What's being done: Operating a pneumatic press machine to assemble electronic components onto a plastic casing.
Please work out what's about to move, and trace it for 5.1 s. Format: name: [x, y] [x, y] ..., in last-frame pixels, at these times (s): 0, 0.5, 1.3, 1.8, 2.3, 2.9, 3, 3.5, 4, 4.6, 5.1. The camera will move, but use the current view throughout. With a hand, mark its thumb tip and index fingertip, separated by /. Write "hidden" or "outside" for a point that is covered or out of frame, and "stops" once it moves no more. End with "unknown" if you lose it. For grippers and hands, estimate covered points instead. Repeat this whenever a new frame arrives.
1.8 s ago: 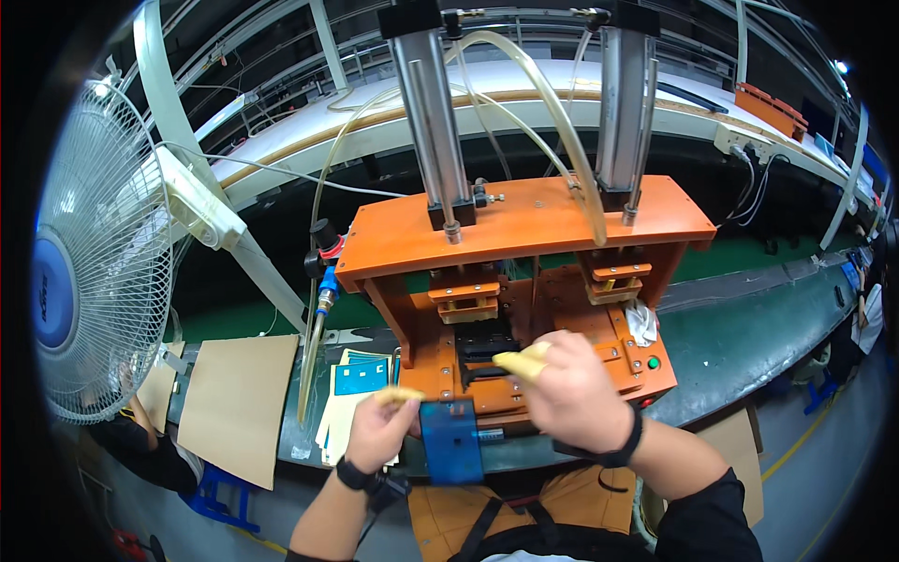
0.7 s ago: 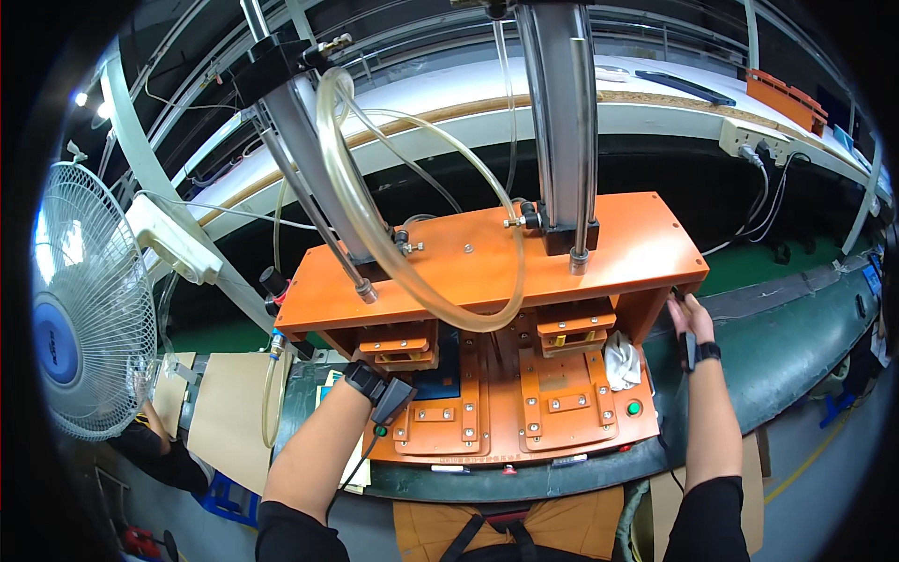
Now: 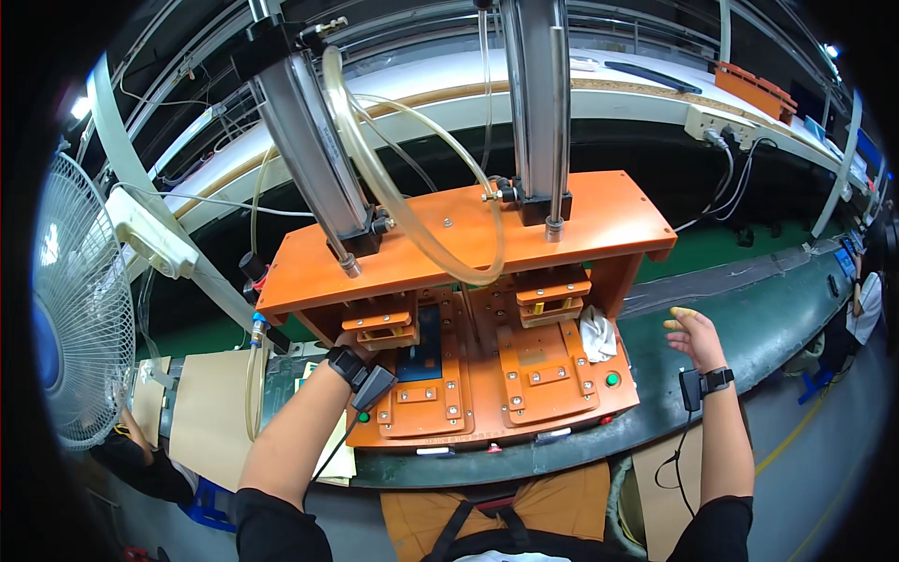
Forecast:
black plastic casing: hidden hidden [726, 237] [726, 237] [726, 237] [726, 237] [726, 237] [726, 237] [700, 211] [715, 245] [597, 436]
left hand: [394, 321]/[394, 302] [367, 412]/[358, 388] [345, 418]/[344, 396] [342, 418]/[348, 395] [337, 417]/[348, 391] [338, 417]/[346, 390] [338, 417]/[344, 390] [339, 423]/[343, 400] [334, 423]/[340, 408] [335, 422]/[344, 404] [452, 534]/[442, 509]
right hand: [680, 313]/[673, 313] [652, 382]/[652, 361] [628, 380]/[623, 358] [631, 380]/[624, 360] [630, 381]/[624, 362] [639, 377]/[623, 364] [657, 361]/[632, 359] [701, 264]/[704, 264] [691, 239]/[694, 251] [761, 309]/[733, 298] [678, 500]/[633, 494]

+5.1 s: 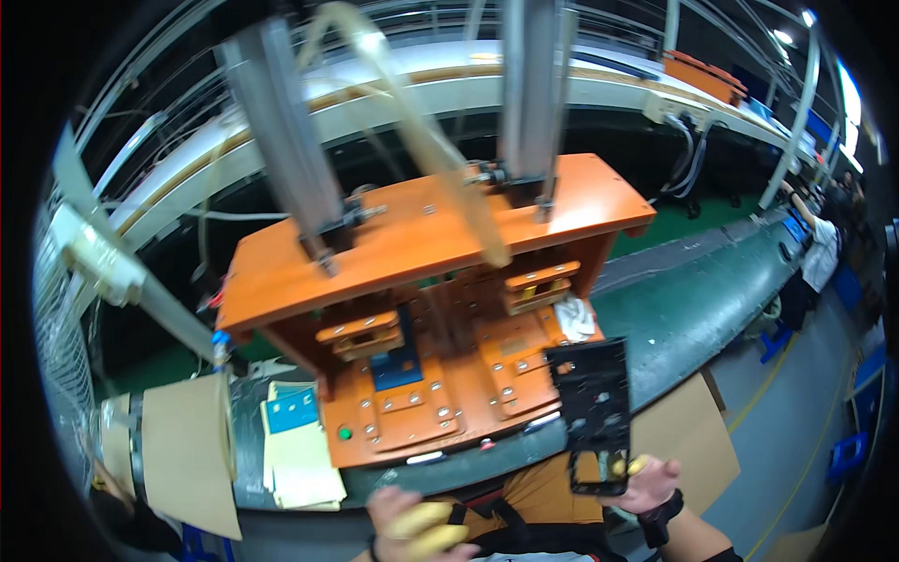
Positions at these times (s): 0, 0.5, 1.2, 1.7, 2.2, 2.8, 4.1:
black plastic casing: [593, 414] [444, 447] [394, 396] stops
blue film sheet: [292, 410] [292, 410] [292, 410] [292, 410] [292, 410] [316, 504] [443, 504]
pale yellow backing sheet: [302, 457] [302, 457] [302, 457] [302, 457] [302, 457] [340, 534] hidden
left hand: [464, 541]/[450, 519] [476, 517]/[467, 486] [399, 446]/[394, 383] [364, 487]/[339, 443] [340, 522]/[334, 504] [363, 533]/[343, 521] [393, 502]/[390, 493]
right hand: [675, 463]/[631, 465] [569, 475]/[517, 486] [540, 475]/[497, 477] [484, 495]/[454, 492] [401, 506]/[386, 505] [370, 535]/[358, 524] [566, 463]/[564, 454]

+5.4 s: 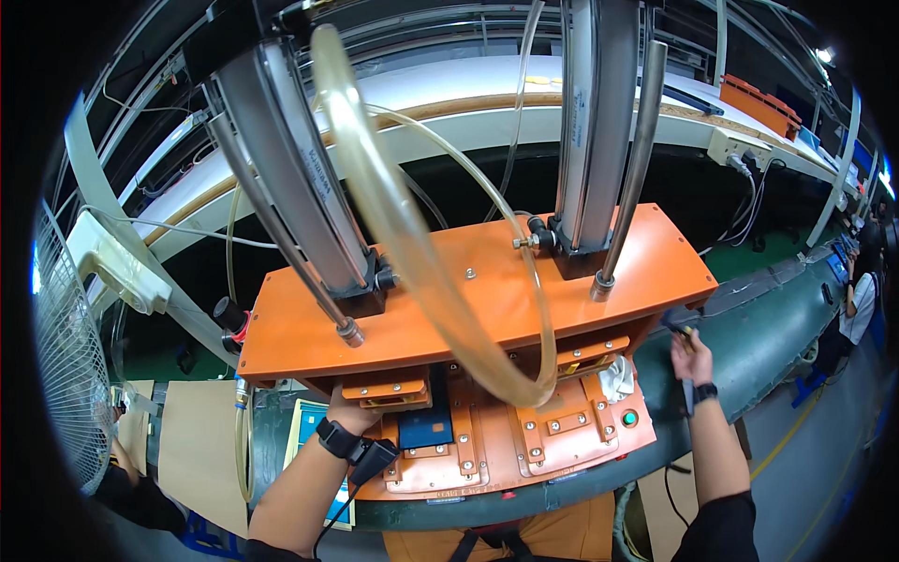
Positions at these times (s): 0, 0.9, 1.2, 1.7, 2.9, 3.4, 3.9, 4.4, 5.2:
black plastic casing: hidden [681, 254] [666, 244] [740, 372] [421, 446] stops
blue film sheet: [426, 419] [457, 402] [457, 402] [457, 402] hidden hidden hidden hidden hidden
left hand: [390, 396]/[384, 374] [414, 391]/[403, 368] [379, 452]/[367, 426] [407, 520]/[402, 487] [416, 480]/[421, 426] [394, 507]/[367, 453] [355, 500]/[340, 479] [365, 523]/[347, 506] [341, 519]/[337, 518]
right hand: [696, 331]/[686, 329] [671, 272]/[696, 254] [667, 261]/[684, 252] [740, 435]/[714, 401] [530, 538]/[494, 516] [513, 548]/[484, 526] [441, 553]/[419, 530] [396, 543]/[387, 520] [366, 514]/[369, 517]

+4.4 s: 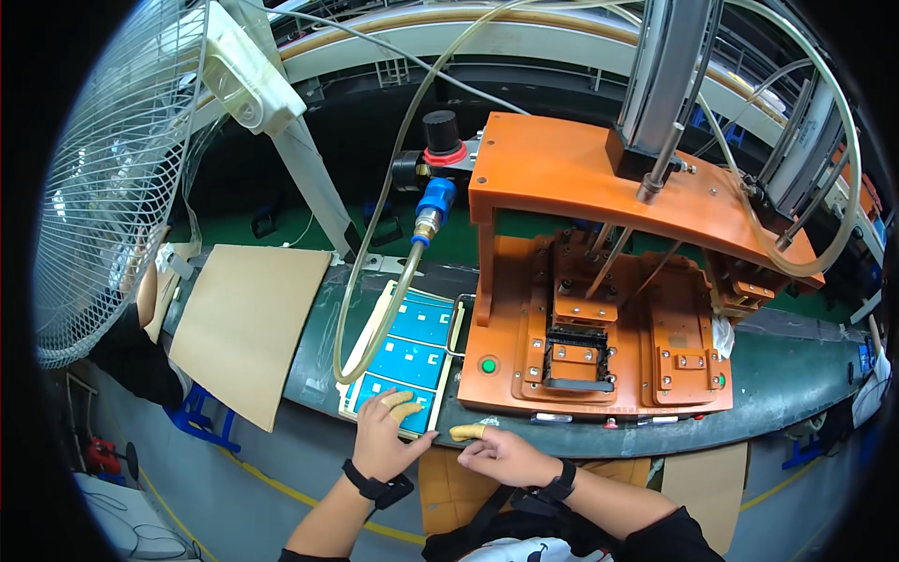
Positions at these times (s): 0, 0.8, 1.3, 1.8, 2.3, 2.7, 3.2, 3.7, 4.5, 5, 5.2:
black plastic casing: [577, 355] [577, 355] [577, 355] [615, 340] [780, 378] [741, 317] hidden hidden hidden hidden hidden
blue film sheet: [393, 403] [395, 405] [326, 408] [529, 435] [555, 368] [532, 324] [557, 299] [566, 311] stops
left hand: [429, 434]/[420, 410] [404, 425]/[401, 422] [278, 406]/[287, 404] [481, 393]/[484, 392] [545, 306]/[548, 282] [511, 282]/[514, 261] [525, 264]/[521, 251] [540, 335]/[544, 293] [482, 378]/[468, 332] [485, 378]/[481, 346] [486, 379]/[481, 348]
right hand: [462, 462]/[453, 435] [432, 423]/[430, 429] [495, 466]/[496, 443] [648, 376]/[644, 355] [802, 416]/[802, 402] [752, 347]/[747, 343] [717, 277]/[709, 277] [722, 389]/[737, 361] [704, 393]/[725, 361] [726, 388]/[731, 365] [727, 386]/[730, 363]

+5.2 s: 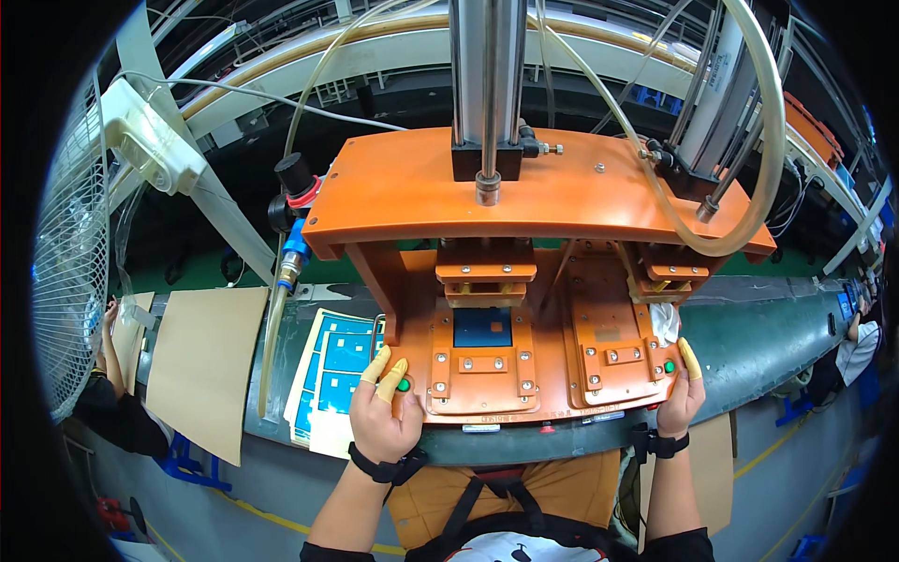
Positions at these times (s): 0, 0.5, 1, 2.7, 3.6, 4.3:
black plastic casing: hidden hidden hidden [710, 281] [513, 386] [475, 348]
left hand: [411, 396]/[402, 366] [388, 386]/[396, 371] [372, 384]/[378, 363] unknown
right hand: [684, 369]/[685, 345] [681, 353]/[681, 336] [681, 356]/[684, 338] [724, 295]/[732, 288] [569, 469]/[496, 434] [546, 485]/[524, 462]

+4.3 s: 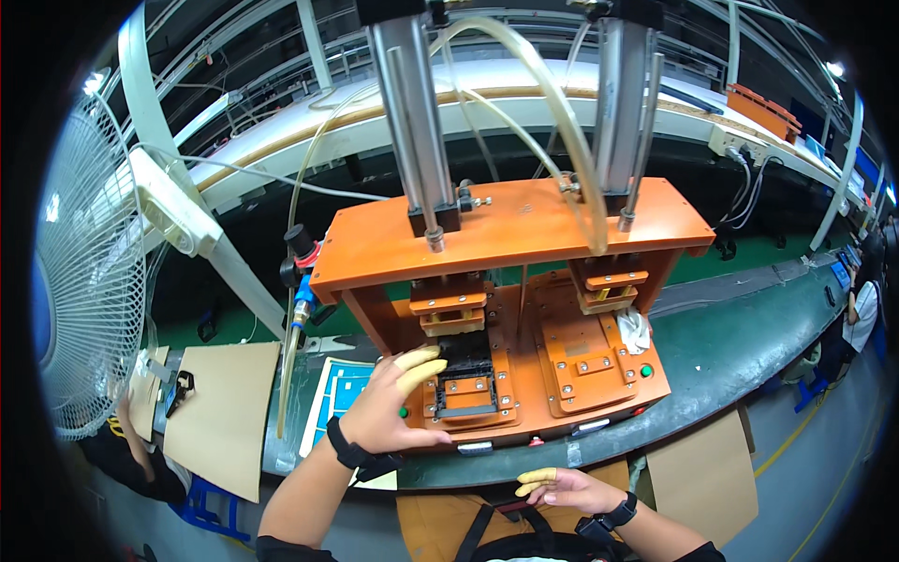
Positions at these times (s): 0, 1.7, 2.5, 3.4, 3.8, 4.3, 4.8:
black plastic casing: [465, 379] [482, 374] [612, 376] hidden hidden hidden hidden
black plastic casing: hidden hidden [704, 250] [704, 250] [704, 250] [704, 250] [672, 231]
blue film sheet: hidden [244, 424] [451, 408] [446, 339] [463, 338] [465, 353] [465, 353]
left hand: [443, 434]/[439, 369] [224, 438]/[227, 433] [425, 366]/[424, 355] [397, 279]/[413, 270] [420, 328]/[425, 312] [399, 417]/[392, 388] [411, 415]/[399, 388]
right hand: [546, 497]/[523, 479] [412, 485]/[403, 469] [710, 365]/[704, 351] [653, 297]/[646, 297] [669, 324]/[659, 325] [627, 286]/[616, 297] [657, 252]/[671, 242]

